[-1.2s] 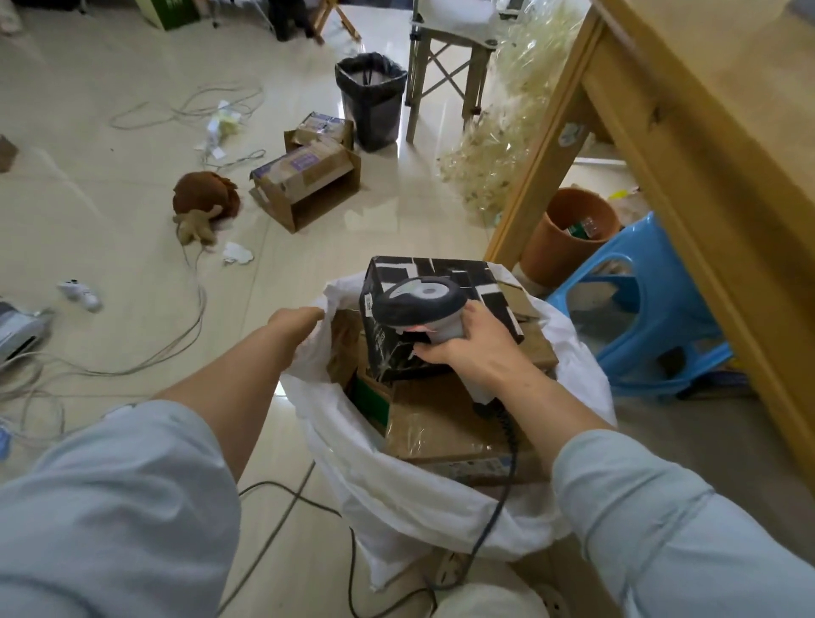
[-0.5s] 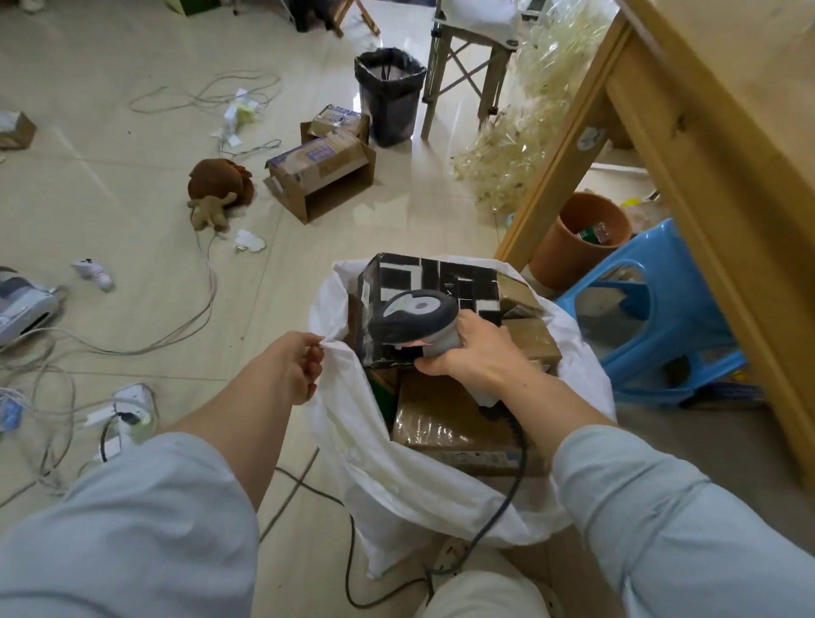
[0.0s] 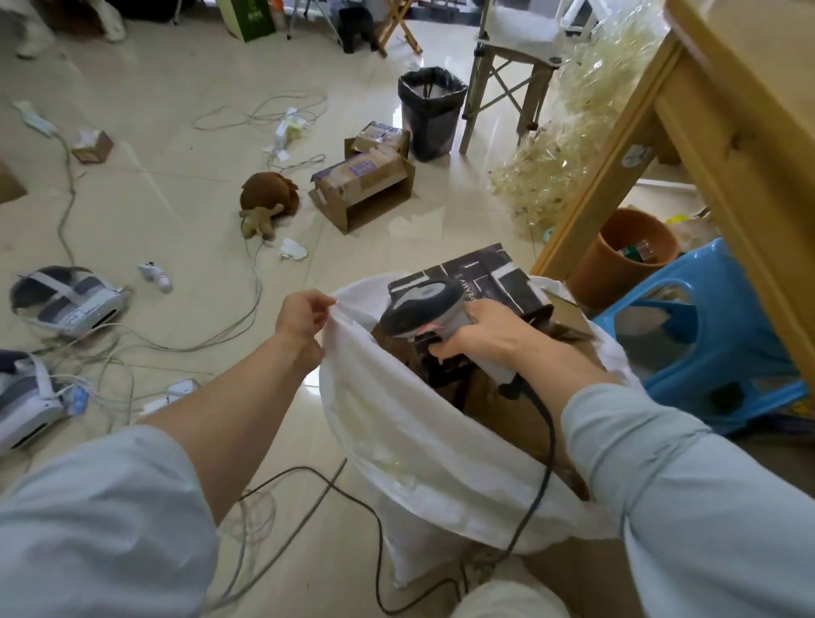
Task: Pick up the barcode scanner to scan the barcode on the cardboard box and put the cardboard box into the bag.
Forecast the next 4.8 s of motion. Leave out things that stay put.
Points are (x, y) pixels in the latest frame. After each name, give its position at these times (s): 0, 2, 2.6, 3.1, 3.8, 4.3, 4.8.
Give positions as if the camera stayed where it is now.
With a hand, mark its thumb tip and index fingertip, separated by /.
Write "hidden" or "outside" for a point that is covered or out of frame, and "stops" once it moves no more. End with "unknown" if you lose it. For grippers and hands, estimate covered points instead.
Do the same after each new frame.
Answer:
gray handheld barcode scanner: (446, 324) (671, 483) (727, 347) (626, 420) (662, 443) (619, 313) (578, 346)
large white woven bag: (452, 427) (492, 441) (434, 434) (380, 500) (374, 489) (418, 440) (437, 409)
left hand: (334, 308)/(326, 308) (402, 315)/(371, 314) (274, 159)/(269, 183) (191, 298)/(197, 311) (271, 316)/(247, 290) (378, 266)/(370, 257) (385, 255)/(379, 263)
right hand: (427, 346)/(433, 327) (644, 474)/(645, 472) (663, 339)/(698, 317) (572, 413)/(606, 399) (617, 444)/(651, 419) (595, 323)/(592, 314) (561, 350)/(557, 343)

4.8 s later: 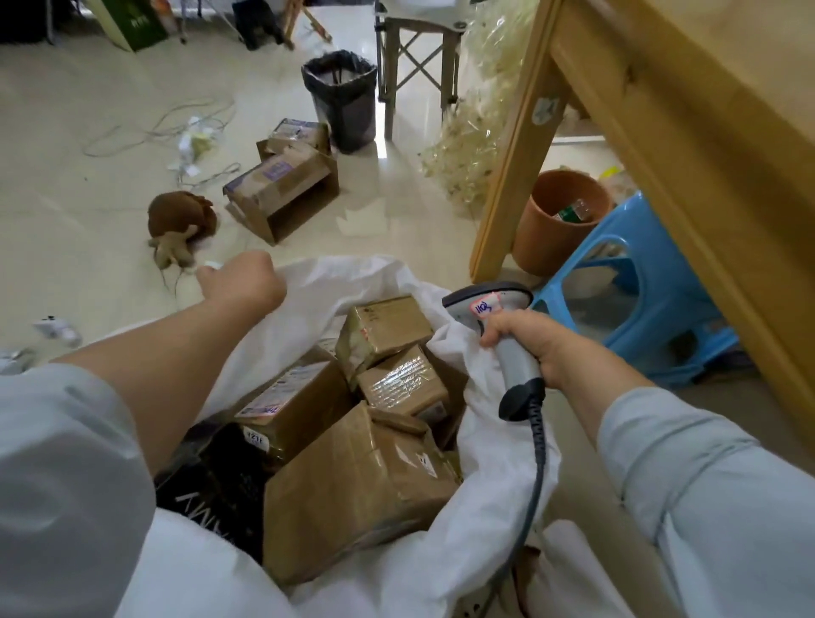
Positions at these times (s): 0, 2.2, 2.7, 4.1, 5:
gray handheld barcode scanner: (503, 336) (514, 358) (569, 251) (535, 409) outside
large white woven bag: (357, 440) (296, 448) (312, 366) (348, 426) outside
left hand: (271, 268)/(268, 279) (173, 463)/(151, 465) (51, 217)/(41, 222) (158, 376)/(117, 378) outside/(287, 556)
right hand: (486, 344)/(481, 337) (489, 368)/(502, 347) (520, 264)/(542, 237) (497, 409)/(527, 397) outside

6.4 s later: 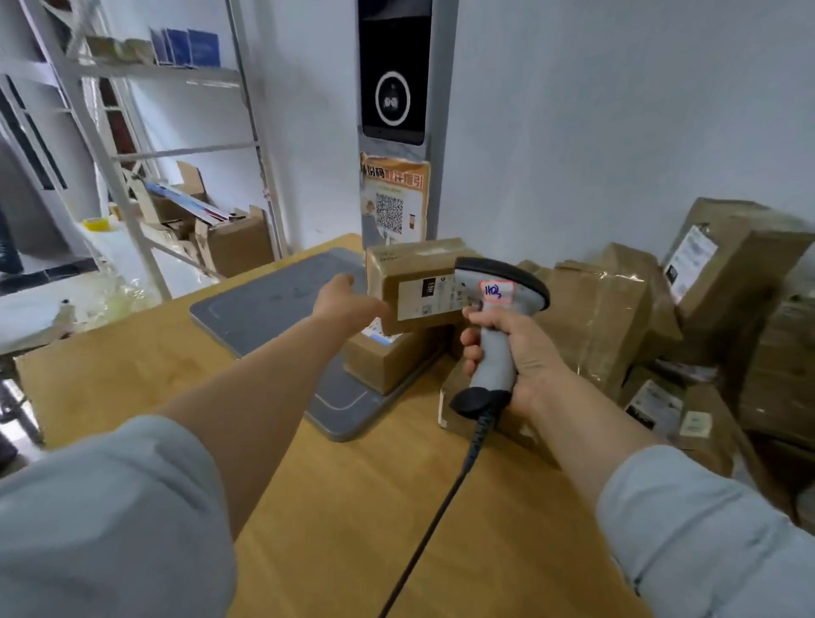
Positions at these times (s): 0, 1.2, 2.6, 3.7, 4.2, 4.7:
gray handheld barcode scanner: (497, 325) (441, 318) (247, 224) outside (402, 448) (584, 430)
cardboard box with black-and-white label: (420, 285) (293, 249) outside outside hidden hidden
left hand: (392, 313)/(354, 275) (264, 221)/(247, 225) outside outside (269, 416)/(227, 406) (513, 397)/(435, 361)
right hand: (462, 320)/(461, 317) (391, 321)/(391, 325) (123, 198)/(161, 233) outside (348, 449)/(361, 451) (538, 435)/(544, 437)

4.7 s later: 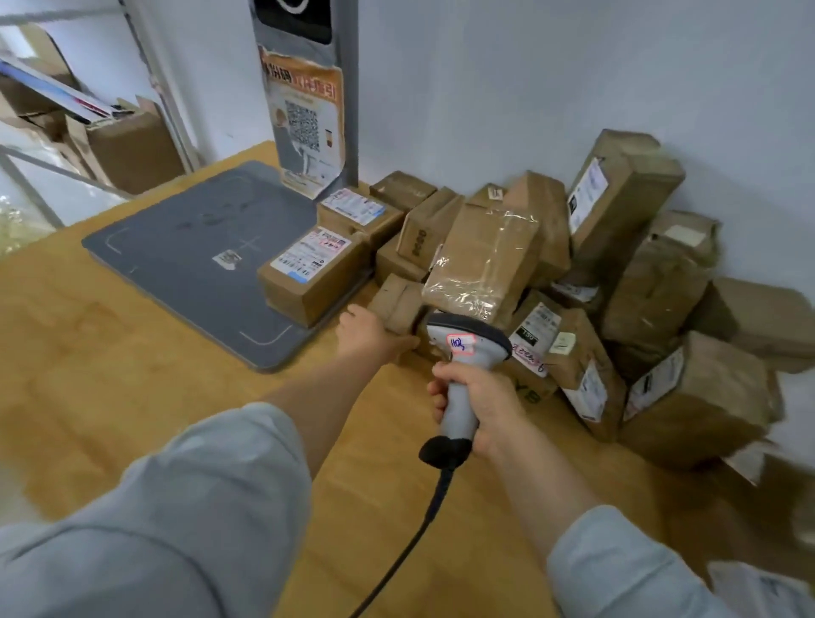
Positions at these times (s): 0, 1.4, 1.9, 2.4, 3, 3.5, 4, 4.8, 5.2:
gray handheld barcode scanner: (463, 372) (430, 408) (377, 413) (320, 442) (277, 465) (150, 516) outside (258, 419) (368, 343)
small cardboard box with red-marked label: (397, 307) (375, 415) (287, 359) (227, 360) (188, 374) (8, 446) outside hidden hidden
left hand: (421, 336)/(354, 303) (355, 411)/(354, 405) (271, 397)/(258, 374) (208, 403)/(187, 380) (167, 423)/(140, 402) outside outside (166, 398)/(117, 390) (310, 307)/(243, 273)
right hand: (428, 378)/(432, 380) (400, 415)/(401, 400) (343, 421)/(345, 432) (274, 451)/(286, 469) (219, 472)/(235, 485) (77, 543)/(104, 538) outside (223, 437)/(230, 436) (336, 350)/(343, 351)

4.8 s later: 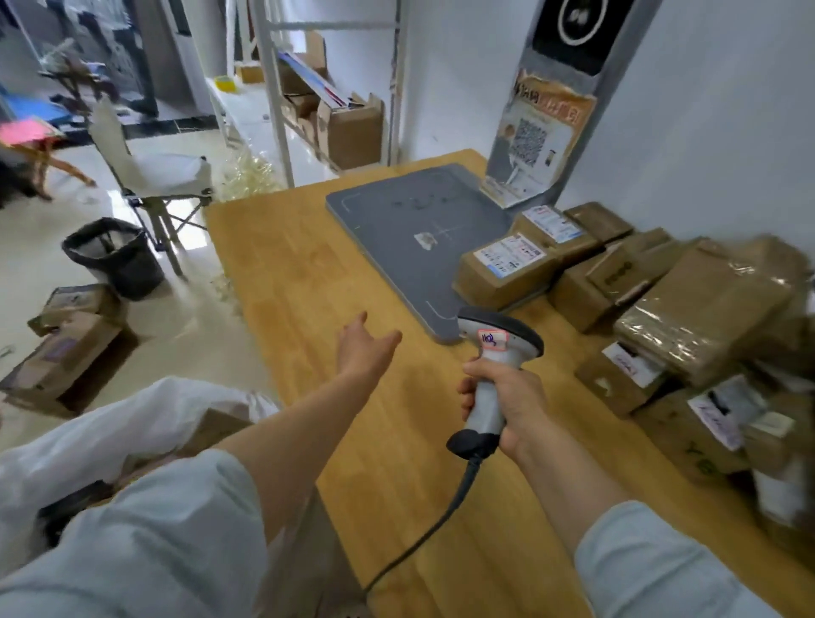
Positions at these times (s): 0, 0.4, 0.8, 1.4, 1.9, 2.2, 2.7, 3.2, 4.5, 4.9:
gray handheld barcode scanner: (492, 370) (580, 346) (590, 355) (584, 428) (591, 463) (626, 459) (618, 501) (609, 495) (256, 420) (225, 396)
oblong cardboard box with blue-and-white label: (506, 269) (514, 264) (521, 282) (484, 457) (507, 441) (508, 374) (490, 335) (478, 331) (134, 469) (115, 421)
left hand: (397, 328)/(360, 309) (511, 298)/(462, 251) (506, 309)/(474, 251) (433, 399)/(419, 389) (488, 452)/(471, 399) (487, 414)/(443, 348) (465, 364)/(443, 321) (453, 359)/(431, 316) (123, 449)/(131, 475) (152, 413)/(120, 419)
right hand: (458, 373)/(466, 374) (545, 341)/(553, 344) (556, 354)/(562, 351) (554, 431)/(556, 426) (545, 467)/(552, 447) (577, 451)/(578, 441) (567, 500)/(582, 515) (557, 490)/(570, 508) (230, 437)/(234, 434) (202, 410)/(207, 408)

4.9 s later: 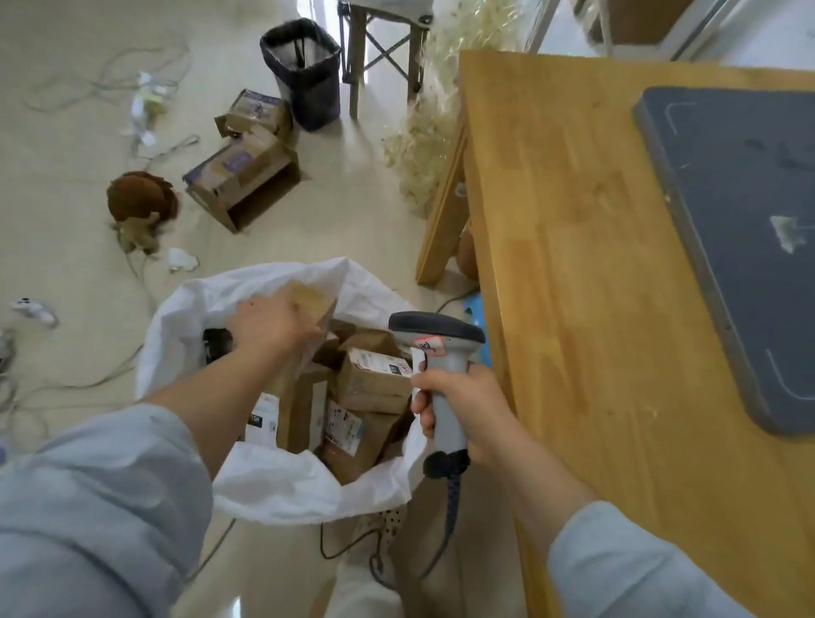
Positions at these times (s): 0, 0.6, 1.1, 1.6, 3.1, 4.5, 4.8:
gray handheld barcode scanner: (443, 376) (439, 367) (587, 439) outside outside outside hidden
oblong cardboard box with blue-and-white label: (295, 321) (305, 325) (302, 360) hidden hidden hidden hidden
left hand: (331, 325)/(294, 310) (326, 355)/(341, 328) (437, 341)/(446, 288) outside outside outside outside
right hand: (412, 382)/(417, 380) (412, 368)/(414, 371) (535, 438)/(549, 441) outside outside outside outside

